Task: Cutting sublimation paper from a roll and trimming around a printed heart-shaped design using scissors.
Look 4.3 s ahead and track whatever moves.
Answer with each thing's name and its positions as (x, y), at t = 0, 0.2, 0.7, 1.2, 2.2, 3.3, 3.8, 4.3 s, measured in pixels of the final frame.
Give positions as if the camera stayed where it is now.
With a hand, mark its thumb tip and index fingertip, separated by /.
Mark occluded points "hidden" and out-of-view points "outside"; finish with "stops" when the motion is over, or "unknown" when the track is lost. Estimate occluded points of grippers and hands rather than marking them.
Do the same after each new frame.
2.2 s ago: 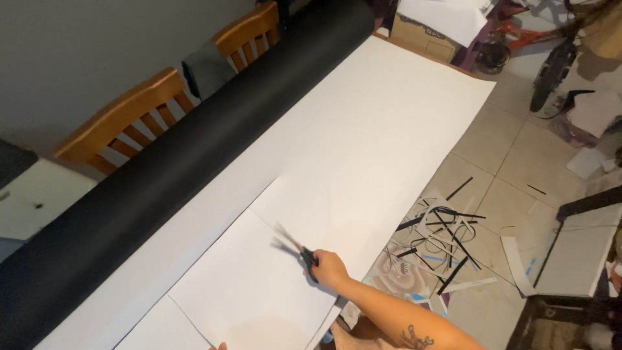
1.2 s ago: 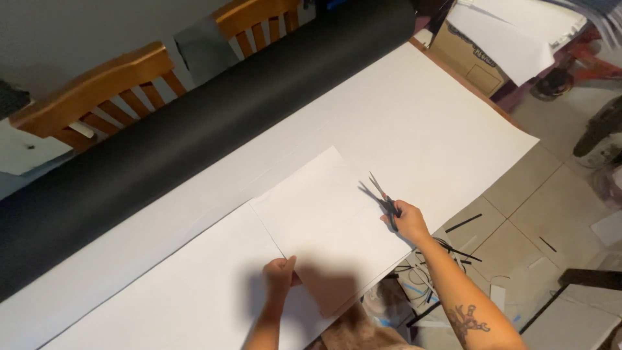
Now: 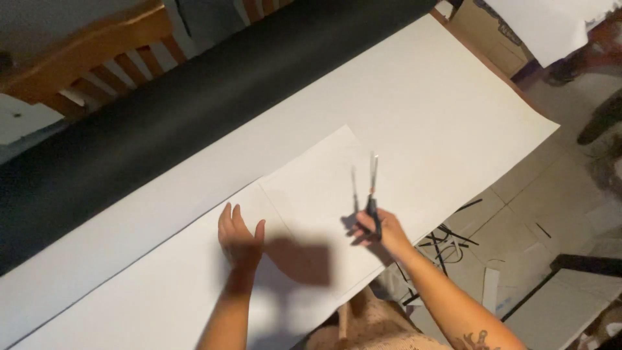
black-handled scissors: (372, 199) (269, 224) (225, 210) (245, 181) (248, 178) (260, 171) (264, 170) (269, 168)
left hand: (263, 220)/(238, 207) (245, 210)/(214, 188) (234, 204)/(201, 188) (222, 217)/(207, 190) (217, 210)/(207, 190) (229, 212)/(205, 191) (233, 212)/(204, 191) (235, 209)/(204, 191)
right hand: (354, 213)/(355, 223) (265, 222)/(256, 249) (216, 194)/(205, 218) (237, 169)/(224, 187) (238, 169)/(222, 184) (250, 159)/(236, 175) (255, 159)/(244, 176) (261, 157)/(251, 173)

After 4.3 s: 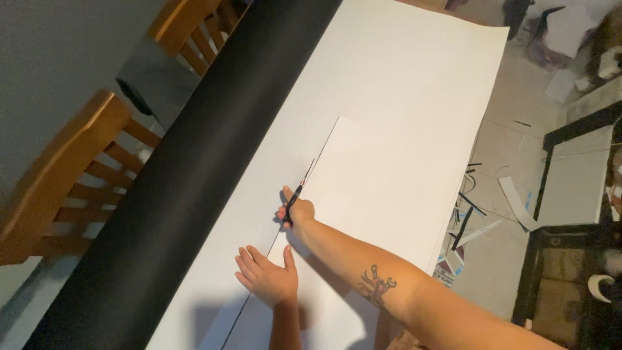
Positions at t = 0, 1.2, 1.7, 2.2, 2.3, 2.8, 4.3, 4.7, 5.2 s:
black-handled scissors: (297, 192) (304, 176) (309, 169) (313, 163) (313, 163) (316, 156) (325, 140) stops
left hand: (286, 248)/(248, 248) (288, 250)/(249, 249) (288, 250)/(249, 250) (288, 251)/(249, 250) (288, 251)/(248, 250) (287, 252)/(248, 252) (286, 251)/(248, 251) (286, 252)/(248, 251) (310, 196)/(294, 181)
right hand: (284, 186)/(283, 205) (293, 170)/(292, 188) (296, 163)/(297, 181) (300, 154)/(302, 173) (300, 156)/(303, 173) (303, 148)/(306, 167) (314, 129)/(314, 150) (312, 132)/(316, 149) (312, 134)/(312, 150)

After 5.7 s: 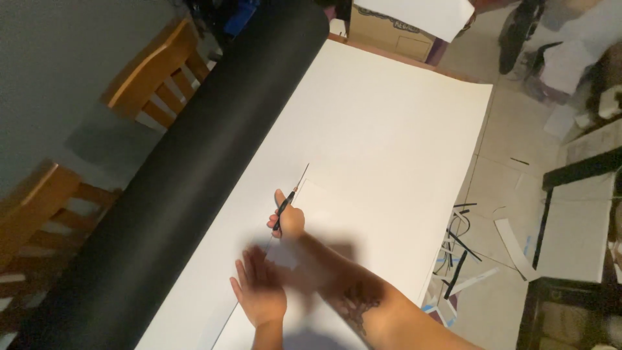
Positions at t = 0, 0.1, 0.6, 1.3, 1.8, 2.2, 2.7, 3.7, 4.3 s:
black-handled scissors: (291, 196) (293, 196) (296, 189) (300, 184) (302, 176) (304, 167) (309, 162) (313, 157) (316, 150)
right hand: (278, 191)/(276, 213) (279, 191)/(277, 212) (284, 184)/(281, 205) (287, 179)/(287, 197) (290, 171)/(289, 190) (293, 162)/(290, 183) (296, 158)/(295, 178) (300, 152)/(301, 170) (304, 144)/(304, 162)

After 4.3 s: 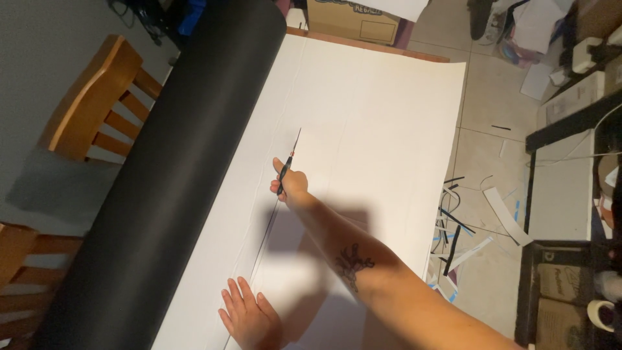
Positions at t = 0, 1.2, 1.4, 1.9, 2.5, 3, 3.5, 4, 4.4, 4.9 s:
black-handled scissors: (289, 162) (294, 144) (296, 140) (298, 133) (300, 127) (301, 122) (303, 118) (305, 115) (306, 109) (308, 102)
right hand: (275, 158)/(278, 177) (281, 141)/(282, 161) (283, 136)/(285, 158) (284, 129)/(286, 152) (286, 122)/(288, 144) (289, 117)/(290, 139) (289, 114)/(292, 135) (293, 112)/(296, 131) (294, 105)/(299, 124) (297, 97)/(299, 119)

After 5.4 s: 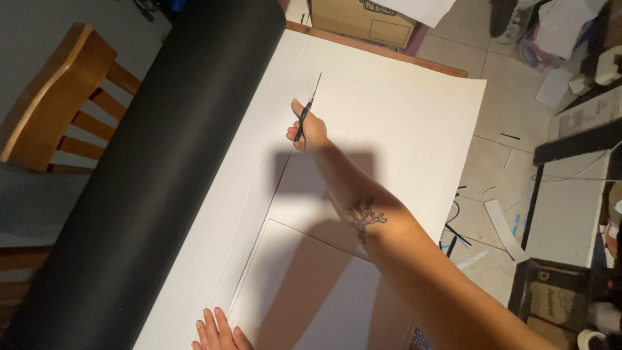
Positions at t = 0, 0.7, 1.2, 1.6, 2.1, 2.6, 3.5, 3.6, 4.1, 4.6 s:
black-handled scissors: (307, 108) (310, 101) (311, 94) (313, 89) (316, 84) (318, 82) (322, 72) (322, 71) (326, 64) (328, 62)
right hand: (293, 101)/(296, 125) (296, 97)/(299, 117) (298, 86)/(301, 109) (300, 80)/(303, 104) (303, 75)/(305, 99) (305, 73)/(310, 94) (310, 62)/(315, 83) (309, 62)/(315, 83) (312, 56)/(317, 76) (313, 51)/(321, 71)

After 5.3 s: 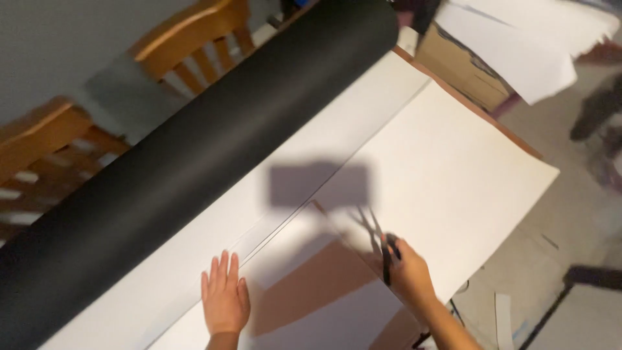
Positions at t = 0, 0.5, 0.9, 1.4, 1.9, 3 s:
black-handled scissors: (386, 245) (373, 253) (389, 246) outside outside outside
white rectangular paper sheet: (316, 297) (349, 291) (343, 289) outside outside outside
left hand: (241, 279)/(234, 254) (268, 326)/(258, 323) (295, 336)/(290, 346) outside outside outside
right hand: (373, 252)/(384, 237) (387, 271)/(387, 255) (373, 271)/(385, 265) outside outside outside

